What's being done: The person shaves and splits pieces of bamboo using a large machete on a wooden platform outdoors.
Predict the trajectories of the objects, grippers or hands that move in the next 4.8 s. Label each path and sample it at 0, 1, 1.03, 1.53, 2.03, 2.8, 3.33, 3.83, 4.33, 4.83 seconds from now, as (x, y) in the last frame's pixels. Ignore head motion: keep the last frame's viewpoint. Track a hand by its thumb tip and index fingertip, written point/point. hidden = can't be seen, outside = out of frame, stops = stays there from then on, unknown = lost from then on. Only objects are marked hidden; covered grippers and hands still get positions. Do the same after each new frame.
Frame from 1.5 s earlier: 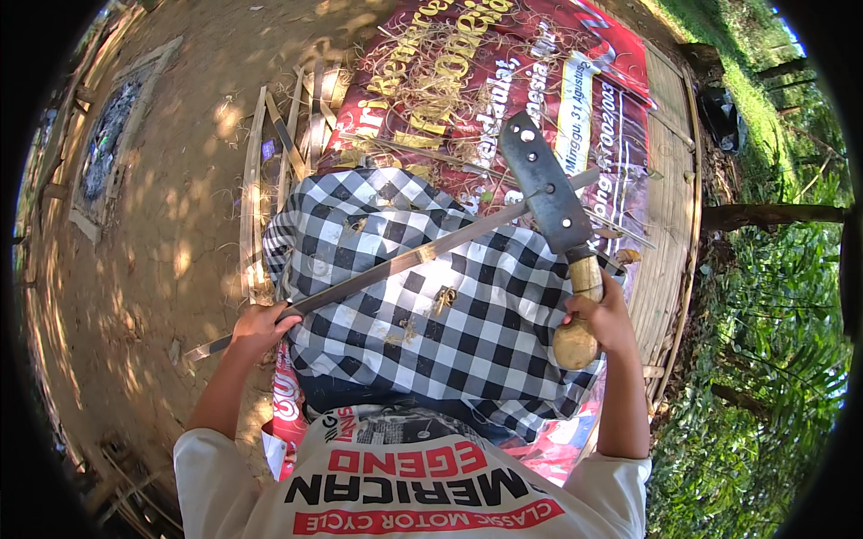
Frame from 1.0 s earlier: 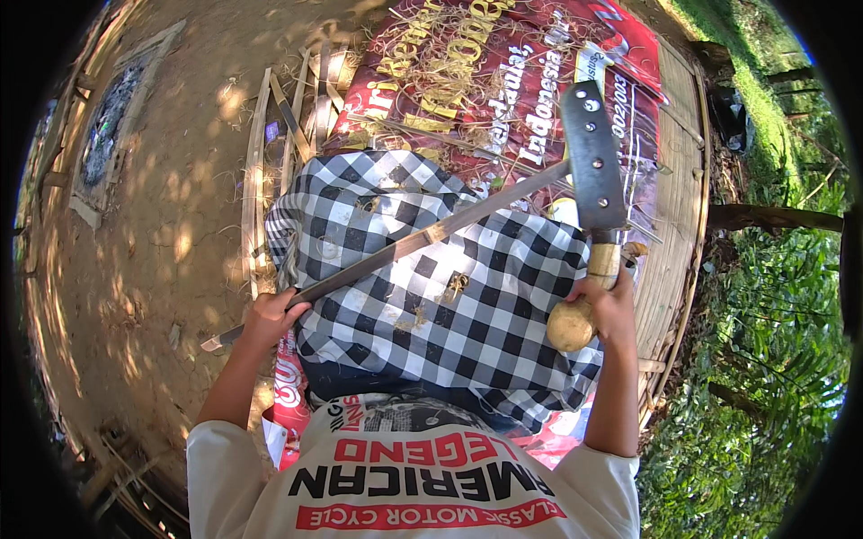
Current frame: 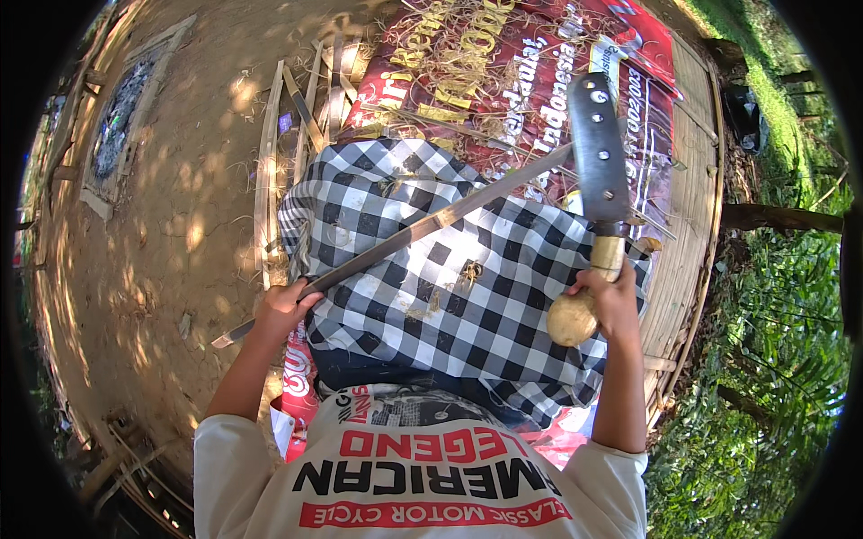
machete with perforated blade and wooden handle: (605, 202) (557, 227) (557, 227) (604, 212) (543, 239) (605, 212) (522, 245) (517, 243) (592, 217) (506, 251)
left hand: (315, 298)/(302, 288) (311, 299)/(290, 306) (310, 299)/(289, 309) (314, 304)/(302, 314) (305, 303)/(288, 309) (315, 303)/(299, 307) (310, 301)/(288, 308) (310, 300)/(293, 302) (315, 301)/(296, 311) (312, 302)/(288, 308)
right hand: (578, 282)/(583, 257) (556, 307)/(552, 282) (556, 309)/(552, 283) (585, 289)/(590, 274) (539, 324)/(544, 304) (572, 301)/(578, 286) (514, 342)/(511, 320) (516, 333)/(520, 316) (560, 313)/(563, 292) (508, 346)/(507, 324)

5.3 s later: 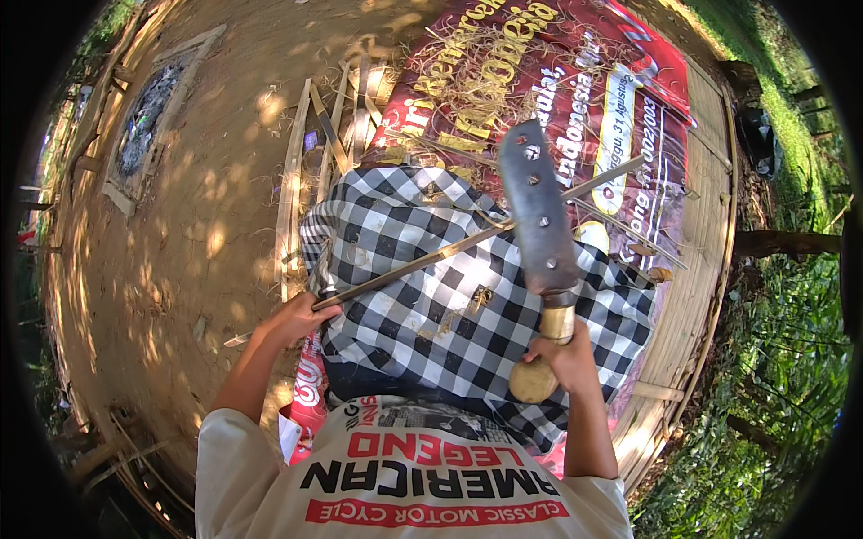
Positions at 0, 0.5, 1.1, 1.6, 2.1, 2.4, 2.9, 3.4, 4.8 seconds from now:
machete with perforated blade and wooden handle: (549, 259) (511, 279) (500, 281) (506, 287) (496, 283) (489, 284) (489, 294) (486, 295) (495, 275)
long dark bamboo strip: (440, 255) (435, 261) (441, 262) (443, 265) (444, 264) (433, 266) (427, 273) (427, 273) (447, 256)
right hand: (532, 342)/(537, 329) (511, 368)/(512, 349) (498, 371)/(502, 357) (502, 382)/(495, 361) (496, 373)/(501, 359) (486, 374)/(488, 356) (478, 381)/(479, 359) (475, 382)/(474, 360) (494, 368)/(499, 352)

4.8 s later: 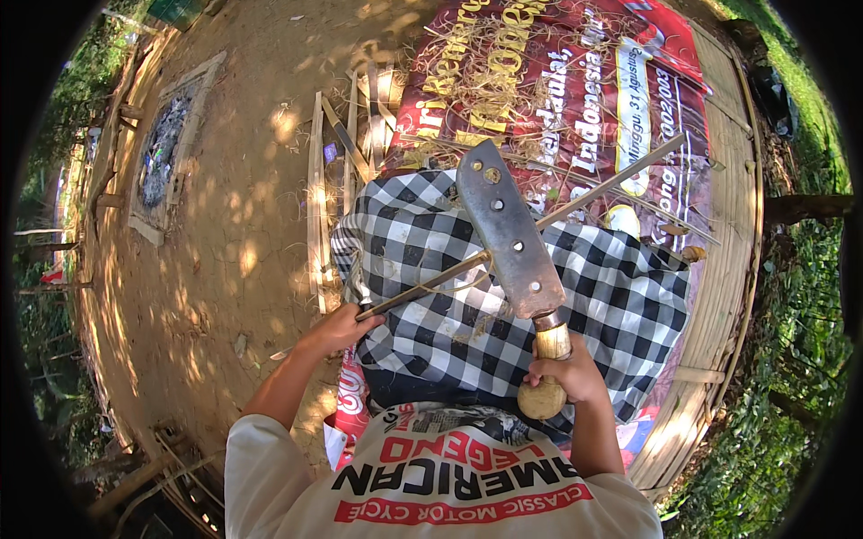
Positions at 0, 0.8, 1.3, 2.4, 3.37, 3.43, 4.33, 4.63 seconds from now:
machete with perforated blade and wooden handle: (527, 276) (516, 295) (596, 266) (524, 279) (599, 283) (601, 282) (605, 255) (622, 261)
long dark bamboo strip: (479, 257) (473, 273) (493, 262) (472, 253) (302, 204) (311, 200) (496, 327) (517, 317)
left hand: (383, 319)/(359, 326) (385, 325)/(359, 330) (382, 326)/(359, 328) (380, 322)/(363, 326) (292, 251)/(311, 288) (313, 259)/(318, 292) (454, 373)/(438, 369) (452, 348)/(448, 323)
right hand: (532, 370)/(536, 354) (517, 381)/(523, 367) (564, 359)/(570, 344) (517, 365)/(521, 354) (567, 365)/(573, 352) (565, 365)/(571, 353) (549, 339)/(559, 320) (558, 330)/(570, 313)

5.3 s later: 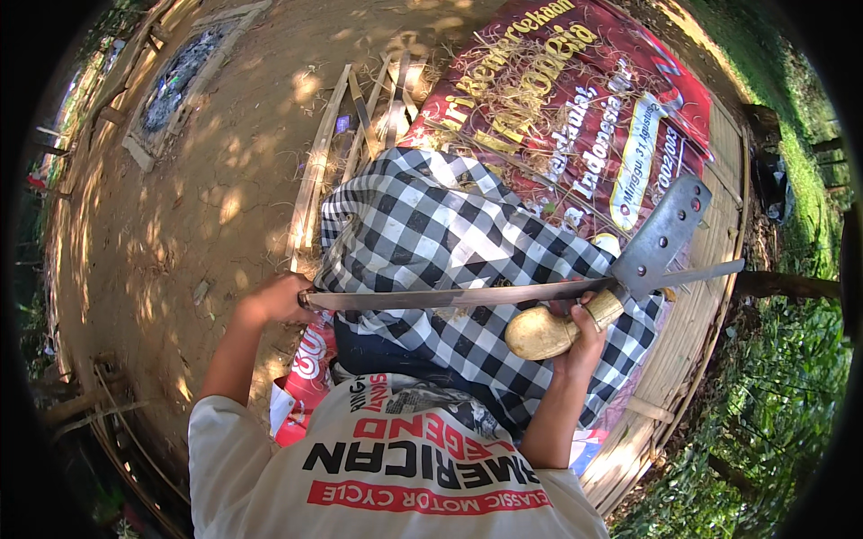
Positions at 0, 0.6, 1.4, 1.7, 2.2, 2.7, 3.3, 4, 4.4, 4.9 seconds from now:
machete with perforated blade and wooden handle: (639, 267) (622, 238) (516, 205) (392, 261) (423, 223) (456, 186) (444, 190) (563, 192) (557, 197) (564, 210)
long dark bamboo strip: (519, 294) (536, 272) (484, 210) (464, 166) (456, 165) (462, 157) (499, 168) (512, 203) (502, 195) (497, 201)
left hand: (315, 325)/(311, 297) (348, 325)/(337, 313) (369, 304)/(355, 320) (376, 285)/(370, 290) (382, 282)/(372, 288) (384, 280)/(372, 286) (378, 284)/(368, 294) (365, 279)/(350, 280) stops
right hand: (575, 308)/(585, 298) (555, 290)/(566, 278) (520, 290)/(533, 279) (457, 301)/(464, 273) (490, 238)/(494, 228) (509, 231)/(515, 216) (509, 255)/(516, 240) (540, 259)/(544, 252) (549, 267)/(552, 259) (558, 280)/(560, 275)

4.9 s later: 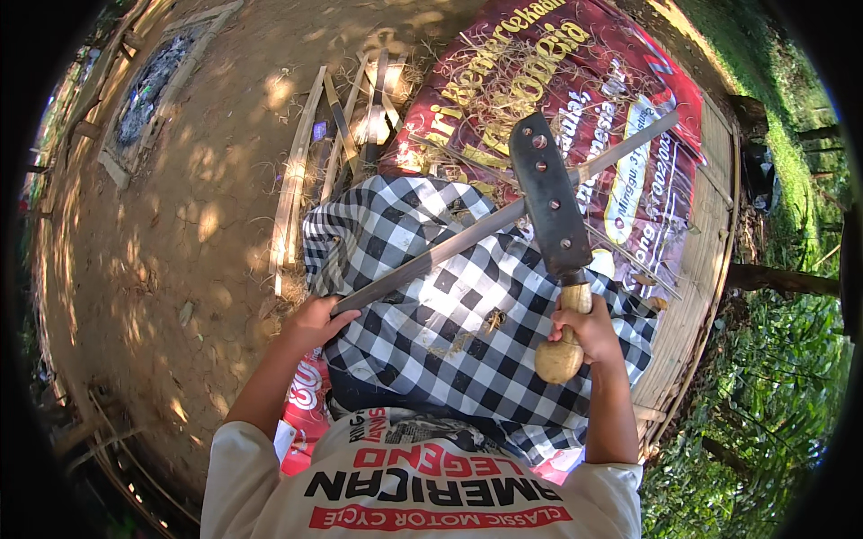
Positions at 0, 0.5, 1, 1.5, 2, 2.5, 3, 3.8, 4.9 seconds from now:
machete with perforated blade and wooden handle: (562, 240) (573, 232) (555, 241) (592, 228) (549, 256) (590, 243) (521, 274) (523, 270) (488, 282)
long dark bamboo strip: (489, 224) (502, 225) (497, 232) (513, 225) (505, 233) (513, 230) (490, 244) (485, 246) (496, 238)
right hand: (556, 315)/(558, 308) (559, 307)/(562, 301) (555, 313)/(557, 304) (563, 304)/(562, 293) (545, 331)/(541, 319) (572, 314)/(570, 305) (517, 349)/(515, 337) (530, 349)/(528, 338) (496, 355)/(495, 346)

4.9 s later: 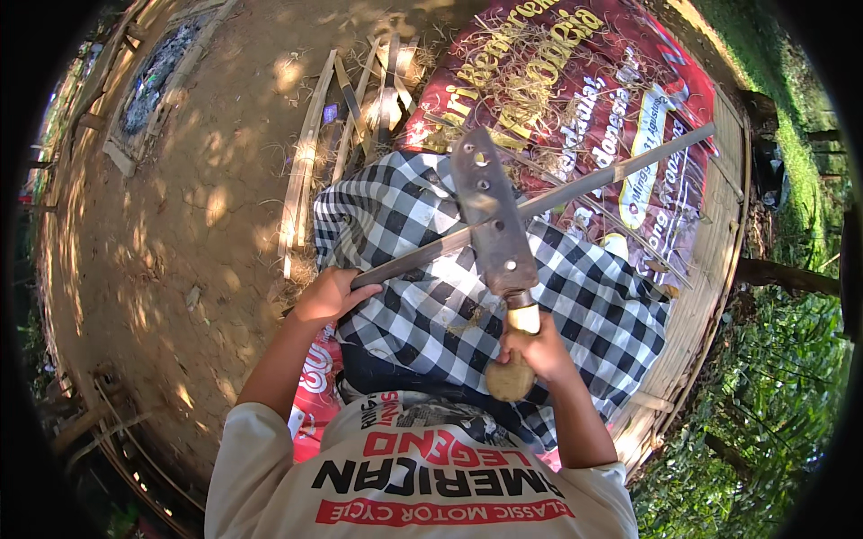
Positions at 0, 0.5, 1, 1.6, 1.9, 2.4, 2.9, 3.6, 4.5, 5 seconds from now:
machete with perforated blade and wooden handle: (506, 259) (494, 262) (533, 248) (496, 269) (501, 262) (482, 280) (619, 222) (648, 259) (579, 210) (536, 271)
long dark bamboo strip: (512, 216) (512, 213) (501, 218) (511, 212) (513, 207) (506, 211) (560, 234) (570, 270) (555, 241) (547, 233)
left hand: (376, 288)/(358, 287) (377, 289)/(360, 286) (381, 287)/(361, 287) (383, 288)/(365, 285) (386, 285)/(367, 282) (387, 283)/(366, 282) (454, 285)/(432, 278) (405, 291)/(383, 238) (361, 315)/(345, 308) (365, 314)/(345, 315)
right hand: (513, 333)/(512, 324) (501, 347)/(500, 336) (512, 338)/(512, 326) (491, 358)/(492, 344) (493, 348)/(492, 332) (496, 361)/(489, 348) (561, 275)/(565, 269) (583, 275)/(596, 271) (534, 281)/(542, 266) (532, 339)/(538, 330)

